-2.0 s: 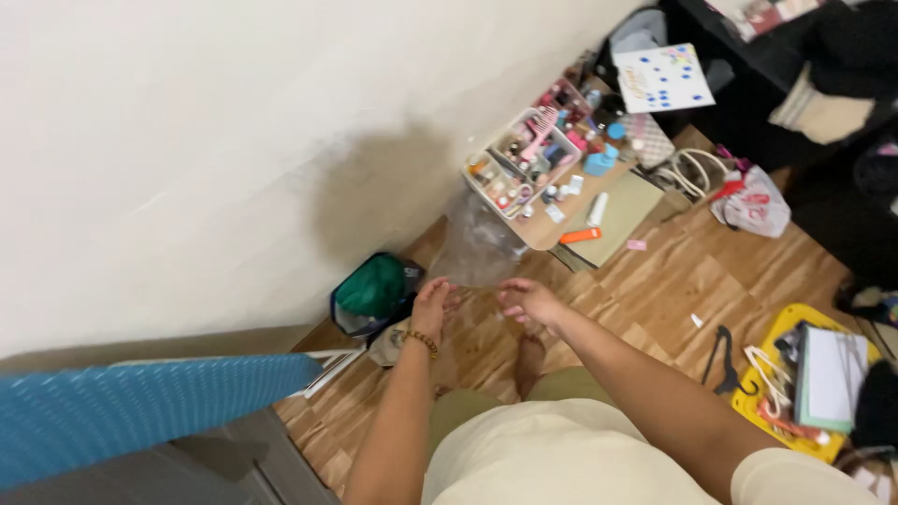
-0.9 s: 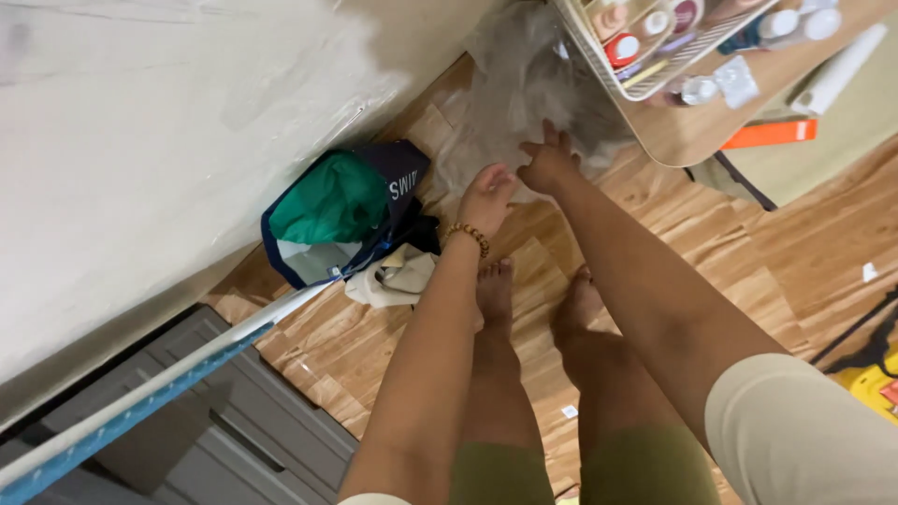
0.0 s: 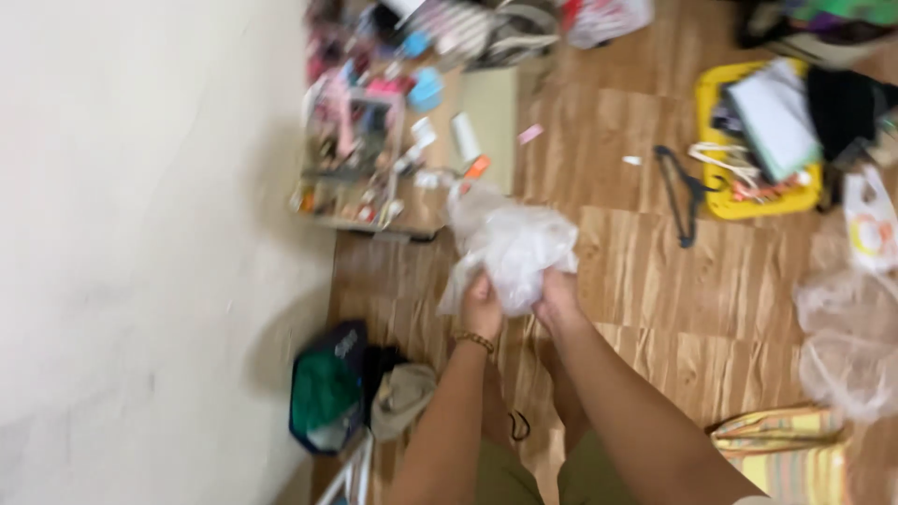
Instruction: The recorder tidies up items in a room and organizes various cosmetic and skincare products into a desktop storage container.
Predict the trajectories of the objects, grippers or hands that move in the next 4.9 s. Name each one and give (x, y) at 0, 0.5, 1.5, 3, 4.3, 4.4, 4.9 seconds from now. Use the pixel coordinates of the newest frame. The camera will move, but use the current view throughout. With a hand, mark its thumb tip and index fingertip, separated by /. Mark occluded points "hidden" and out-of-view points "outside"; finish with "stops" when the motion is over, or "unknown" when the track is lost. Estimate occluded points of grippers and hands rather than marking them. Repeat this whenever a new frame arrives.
translucent white plastic bag: (511, 245) (698, 216) (889, 287) outside (874, 266) (871, 266) (896, 271)
clear plastic bag: (849, 341) (849, 341) (849, 341) (889, 291) outside outside outside
white bag with orange and yellow logo: (870, 224) (870, 224) (870, 224) (870, 224) outside outside outside
left hand: (522, 297)/(515, 277) (741, 293)/(739, 276) outside outside outside outside outside
right hand: (540, 249)/(536, 239) (797, 310)/(821, 287) outside outside outside outside outside

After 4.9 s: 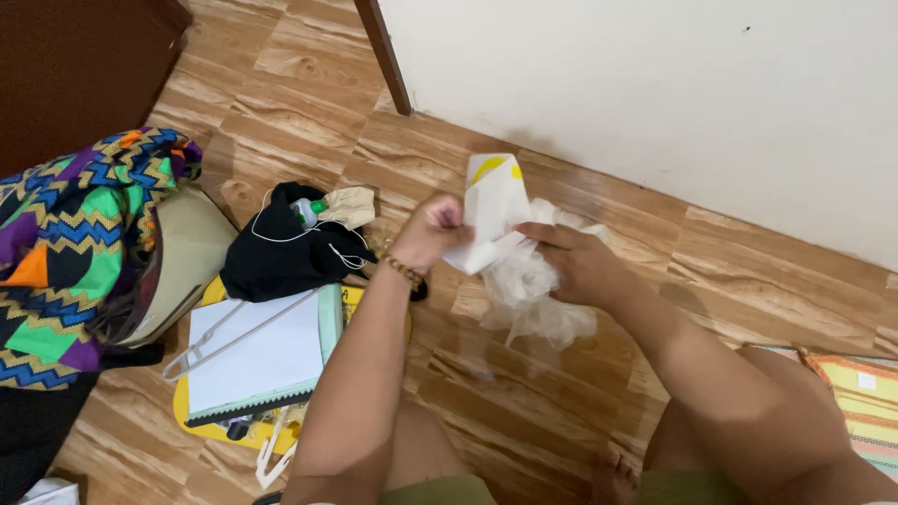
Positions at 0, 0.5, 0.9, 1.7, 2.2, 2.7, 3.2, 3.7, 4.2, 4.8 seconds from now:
translucent white plastic bag: (521, 276) (548, 260) (599, 237) hidden hidden hidden hidden hidden hidden hidden
clear plastic bag: (550, 316) (581, 299) (635, 301) (560, 295) hidden hidden hidden hidden hidden hidden
white bag with orange and yellow logo: (491, 208) (480, 199) (457, 221) (497, 188) (507, 214) (538, 242) (453, 239) (452, 263) stops
crumpled brown paper: (349, 206) (349, 206) (349, 206) (349, 206) (349, 206) (349, 206) (361, 197) (391, 258) (331, 235) (490, 256)
left hand: (477, 236)/(469, 225) (446, 237)/(439, 199) (449, 237)/(441, 182) (547, 290)/(571, 237) (530, 227)/(528, 198) (422, 228)/(434, 198) (379, 205)/(372, 191) (362, 174)/(367, 161) (314, 186)/(322, 181) (460, 208)/(463, 204)
right hand: (545, 281)/(532, 255) (572, 263)/(555, 247) (609, 247)/(596, 221) (528, 239)/(525, 216) (541, 225)/(541, 205) (524, 249)/(509, 226) (512, 283)/(502, 250) (488, 289)/(475, 252) (499, 301)/(481, 266) (486, 284)/(481, 203)

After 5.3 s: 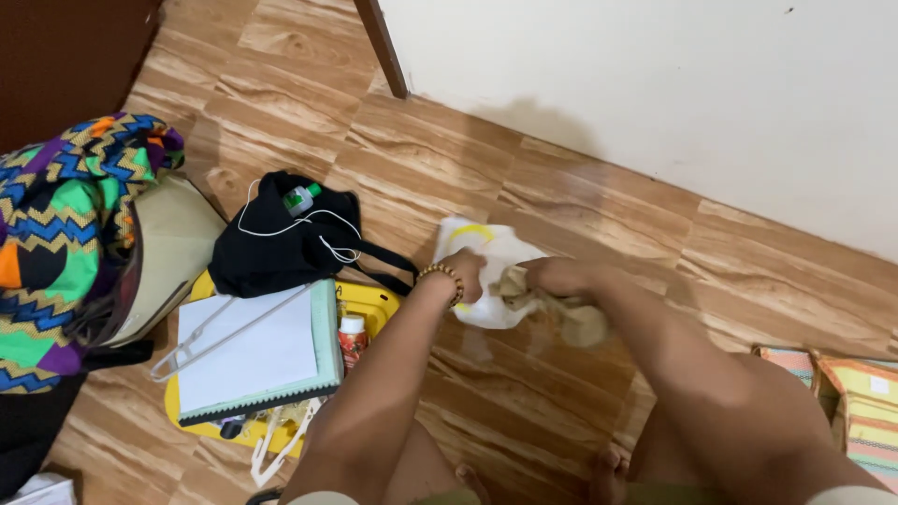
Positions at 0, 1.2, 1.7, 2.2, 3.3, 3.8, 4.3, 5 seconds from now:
white bag with orange and yellow logo: (488, 267) (538, 187) (524, 204) (470, 187) (526, 255) (474, 260) (524, 213) (545, 181)
crumpled brown paper: (554, 302) (596, 244) (569, 240) (532, 233) hidden hidden hidden hidden
small black fabric bag: (285, 236) (285, 236) (285, 236) (285, 236) (285, 236) (278, 239) (359, 215) (471, 229)
white wired earphones: (302, 224) (302, 224) (302, 224) (302, 224) (302, 224) (302, 224) (380, 200) (493, 194)
left hand: (466, 293)/(484, 263) (565, 256)/(592, 230) (569, 303)/(608, 246) (538, 230)/(534, 171) (489, 267)/(500, 231) (324, 267)/(308, 250) (348, 210)/(358, 174) (443, 242)/(467, 199)
right hand: (527, 285)/(512, 281) (548, 217)/(536, 212) (548, 196)/(532, 189) (526, 228)/(530, 173) (508, 276)/(505, 238) (485, 278)/(479, 269) (560, 245)/(558, 237) (484, 292)/(482, 245)

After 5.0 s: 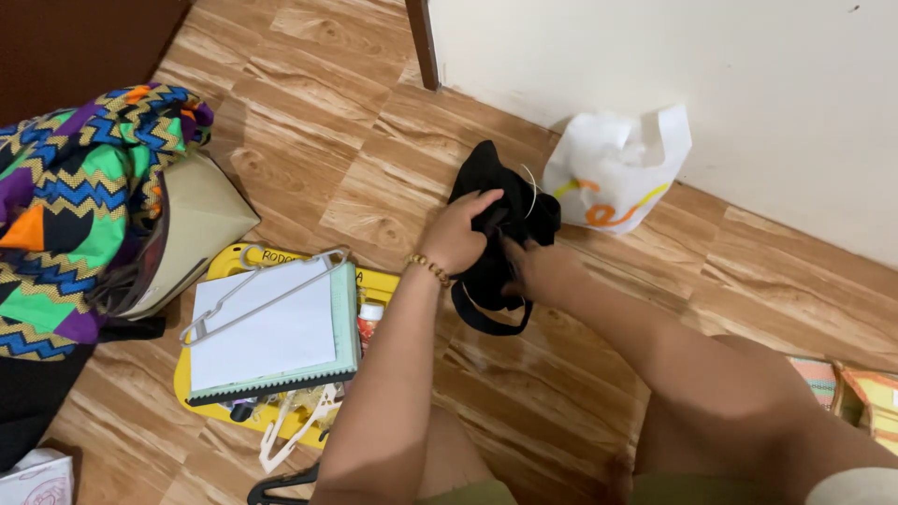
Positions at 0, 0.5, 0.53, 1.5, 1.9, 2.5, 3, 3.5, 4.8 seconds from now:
small black fabric bag: (502, 224) (476, 225) (474, 225) (482, 241) stops
white wired earphones: (529, 189) (569, 193) (575, 191) (510, 236) (579, 205) (475, 191) (227, 346) outside outside
left hand: (475, 236)/(501, 193) (530, 251)/(540, 208) (535, 247)/(545, 214) (482, 208)/(496, 193) (575, 221)/(582, 233) (476, 198)/(470, 205) (191, 380)/(208, 364) outside outside
right hand: (509, 289)/(509, 242) (621, 175)/(604, 184) (646, 164)/(627, 170) (628, 167)/(611, 195) (660, 125)/(641, 138) (497, 234)/(482, 214) (231, 419)/(197, 426) outside outside

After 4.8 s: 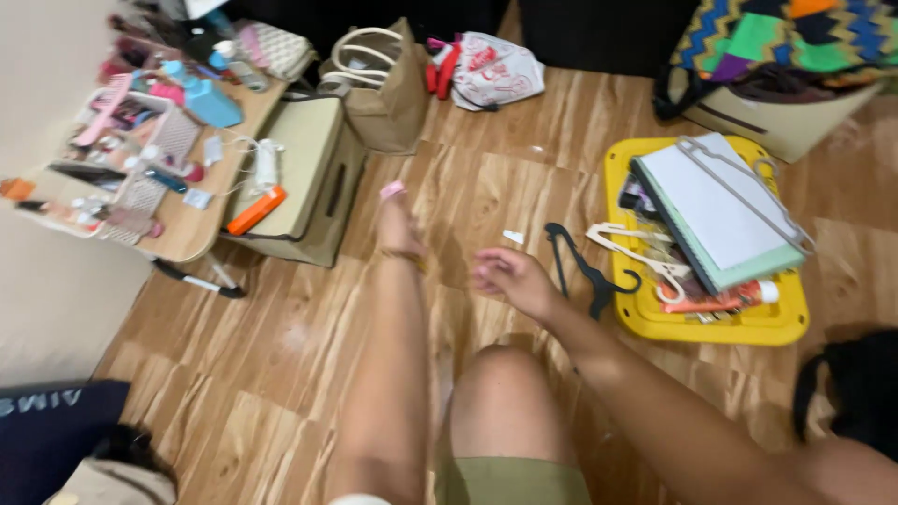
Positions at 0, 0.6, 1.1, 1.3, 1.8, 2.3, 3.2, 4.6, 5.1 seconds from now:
white bag with orange and yellow logo: outside outside outside outside outside outside (464, 154) (452, 151) (452, 151)
small black fabric bag: (856, 393) (856, 393) outside (888, 383) (850, 419) (843, 370) (379, 209) stops
left hand: (395, 186)/(403, 197) (661, 286)/(670, 289) (815, 391)/(812, 386) (832, 435)/(846, 386) (842, 406)/(857, 388) outside/(886, 307) (458, 162)/(438, 129) (500, 5)/(524, 7) unknown
right hand: (484, 272)/(477, 257) (669, 297)/(664, 296) outside outside outside outside (449, 219)/(457, 213) (514, 29)/(517, 25) unknown

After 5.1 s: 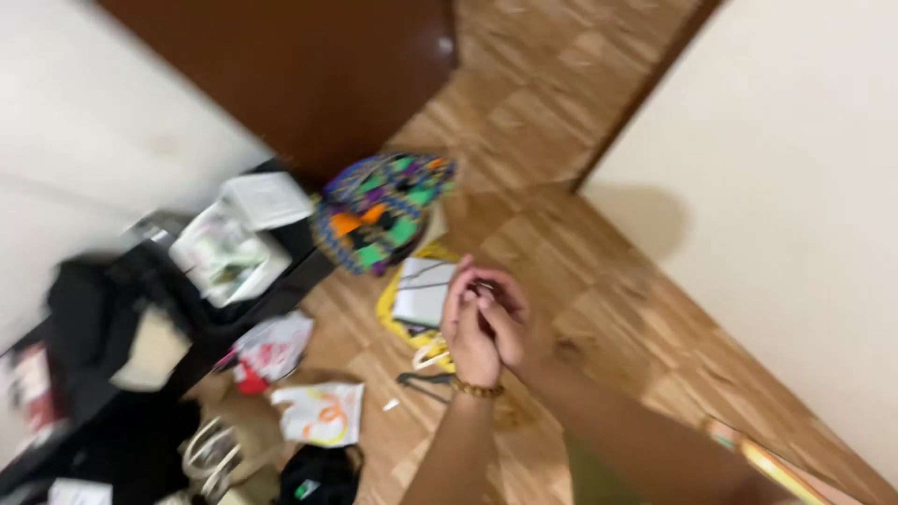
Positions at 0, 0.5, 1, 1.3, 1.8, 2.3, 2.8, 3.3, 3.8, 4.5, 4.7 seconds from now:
left hand: (464, 291)/(473, 268) outside outside outside outside outside outside outside outside outside outside
right hand: (485, 298)/(481, 276) (558, 1)/outside outside outside outside outside outside outside outside outside outside

